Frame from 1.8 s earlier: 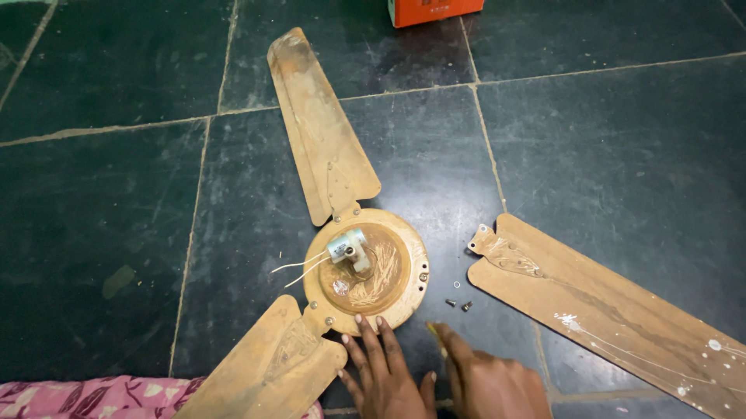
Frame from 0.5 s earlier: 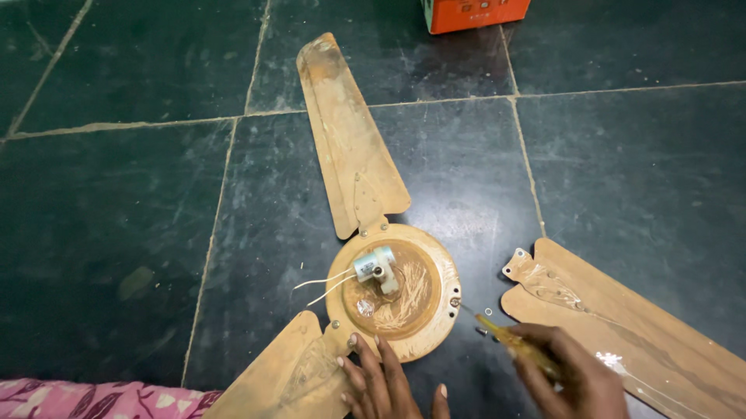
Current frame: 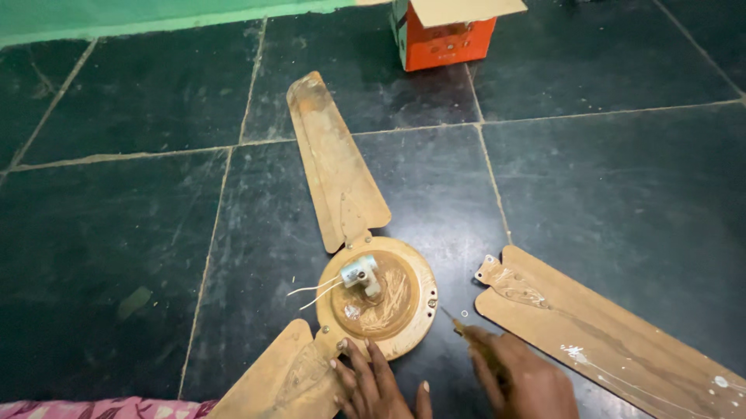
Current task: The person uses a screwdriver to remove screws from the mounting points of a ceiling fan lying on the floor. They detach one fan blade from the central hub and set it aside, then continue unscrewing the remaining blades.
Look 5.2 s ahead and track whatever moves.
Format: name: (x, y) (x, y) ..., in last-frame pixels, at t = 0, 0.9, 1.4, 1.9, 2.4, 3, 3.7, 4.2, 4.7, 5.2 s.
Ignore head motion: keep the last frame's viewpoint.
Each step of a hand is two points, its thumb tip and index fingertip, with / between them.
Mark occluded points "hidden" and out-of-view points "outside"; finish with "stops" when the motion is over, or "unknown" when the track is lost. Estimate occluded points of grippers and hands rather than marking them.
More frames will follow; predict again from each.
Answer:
yellow-handled screwdriver: (476, 342) (466, 346) (442, 364) (454, 358) (449, 361) (435, 385) (426, 389) (432, 412) outside outside
left hand: (425, 383)/(366, 334) (424, 385)/(365, 336) (388, 371)/(329, 330) (449, 397)/(432, 365) (427, 380)/(415, 352) (423, 377)/(428, 357) (373, 372)/(363, 358) (361, 382)/(347, 366) outside outside
right hand: (475, 361)/(468, 328) (462, 355)/(459, 325) (443, 385)/(435, 352) (461, 372)/(452, 344) (462, 367)/(453, 347) (437, 414)/(436, 363) (432, 409)/(427, 389) outside/(431, 413) outside outside

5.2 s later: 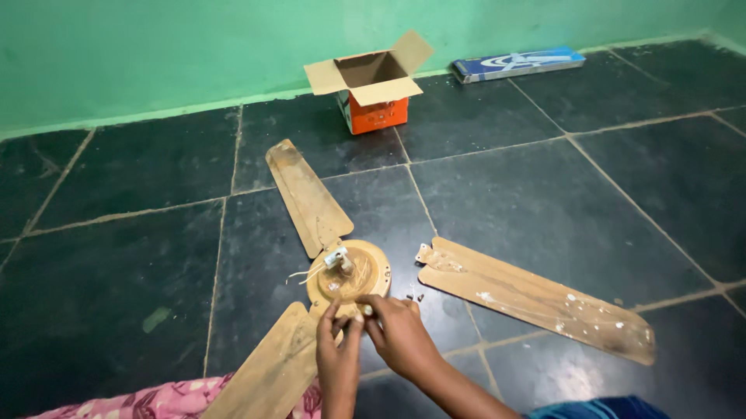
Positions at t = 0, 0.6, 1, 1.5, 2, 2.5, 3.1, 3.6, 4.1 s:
left hand: (359, 320)/(341, 299) (338, 353)/(333, 336) outside outside (293, 337)/(292, 315) (329, 323)/(315, 300) (348, 366)/(328, 325) (352, 381)/(333, 341) (336, 392)/(311, 354)
right hand: (366, 322)/(361, 305) (347, 356)/(347, 343) outside outside (440, 307)/(432, 288) (378, 254)/(375, 248) (374, 262)/(374, 258) (386, 286)/(377, 275) (361, 302)/(354, 296)

